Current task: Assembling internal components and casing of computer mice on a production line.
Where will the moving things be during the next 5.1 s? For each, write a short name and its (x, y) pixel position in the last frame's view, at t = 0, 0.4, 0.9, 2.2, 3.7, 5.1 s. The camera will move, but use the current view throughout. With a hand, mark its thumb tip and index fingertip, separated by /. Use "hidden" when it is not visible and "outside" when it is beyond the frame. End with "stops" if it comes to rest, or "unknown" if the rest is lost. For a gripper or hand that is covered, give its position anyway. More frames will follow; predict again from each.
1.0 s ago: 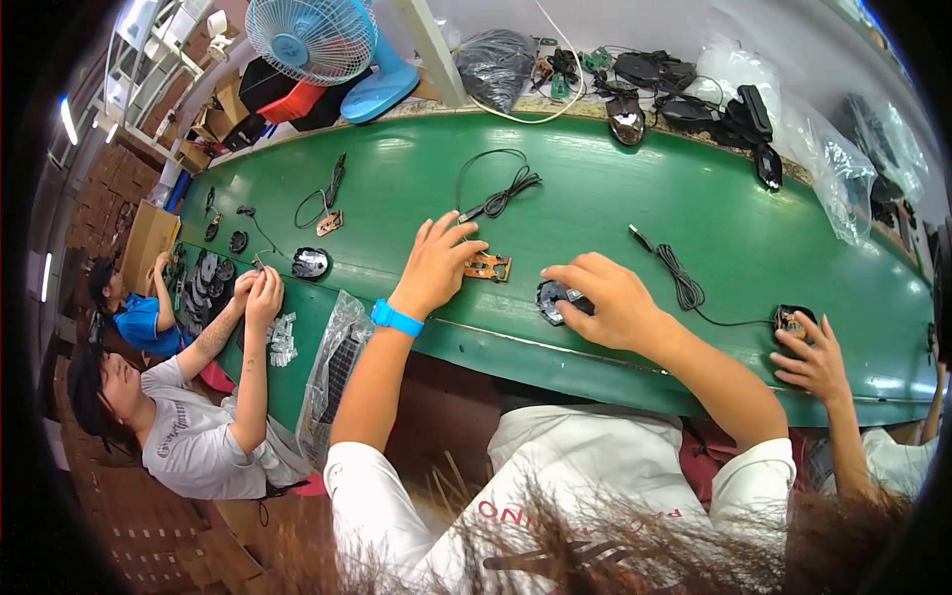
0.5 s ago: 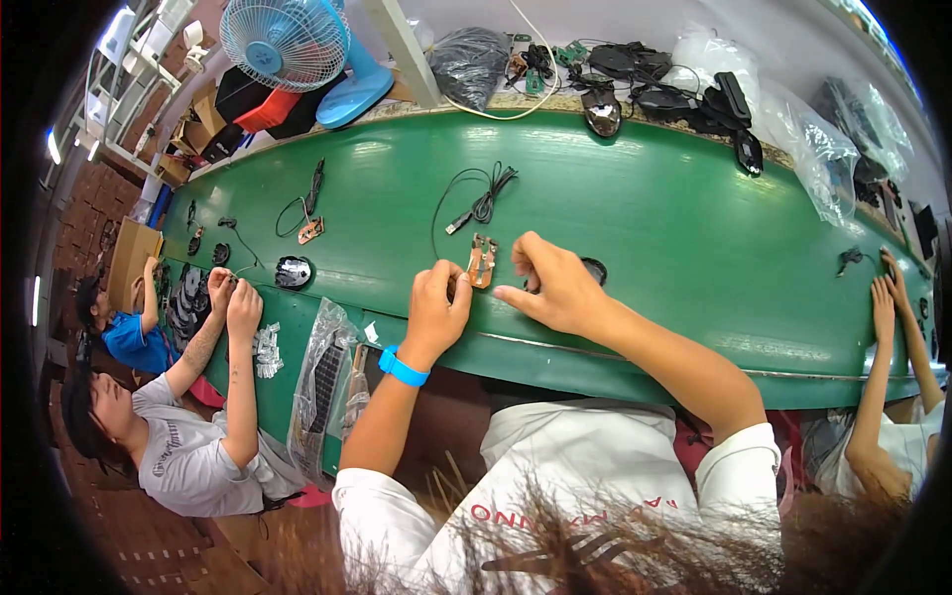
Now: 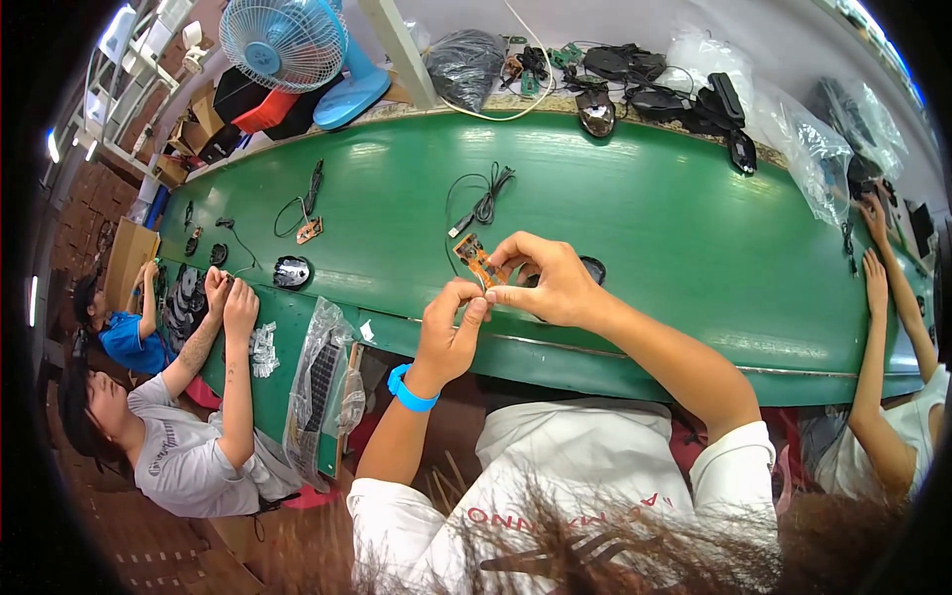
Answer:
orange circuit board with black USB cable: (479, 260) (558, 268) (593, 272) (593, 268) (595, 302) (610, 308)
black mouse bottom shell: (573, 278) (573, 278) (573, 278) (573, 278) (600, 301) (618, 303)
left hand: (486, 302)/(481, 297) (512, 318)/(514, 299) (524, 319)/(521, 311) (539, 329)/(543, 311) (590, 346)/(592, 321) (579, 343)/(613, 320)
right hand: (492, 297)/(500, 264) (583, 290)/(573, 276) (612, 296)/(609, 284) unknown

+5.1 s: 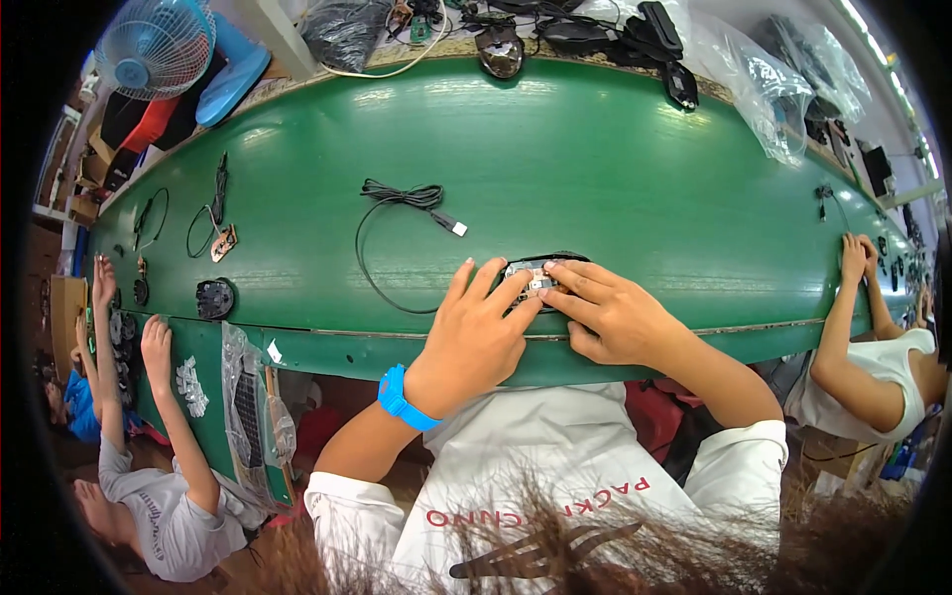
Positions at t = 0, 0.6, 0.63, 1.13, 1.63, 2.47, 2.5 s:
orange circuit board with black USB cable: (535, 281) (550, 282) (550, 281) (552, 279) (561, 282) (570, 281) (570, 279)
black mouse bottom shell: (543, 281) (551, 281) (551, 281) (553, 280) (561, 282) (572, 282) (572, 280)
left hand: (505, 326)/(541, 295) (507, 320)/(544, 297) (506, 320)/(543, 297) (516, 321)/(548, 296) (521, 321)/(552, 299) (530, 319)/(567, 296) (530, 319)/(567, 296)
right hand: (577, 319)/(550, 290) (589, 321)/(573, 289) (589, 321)/(573, 289) (587, 311)/(569, 284) (598, 315)/(585, 294) (596, 322)/(588, 302) (595, 323)/(587, 302)

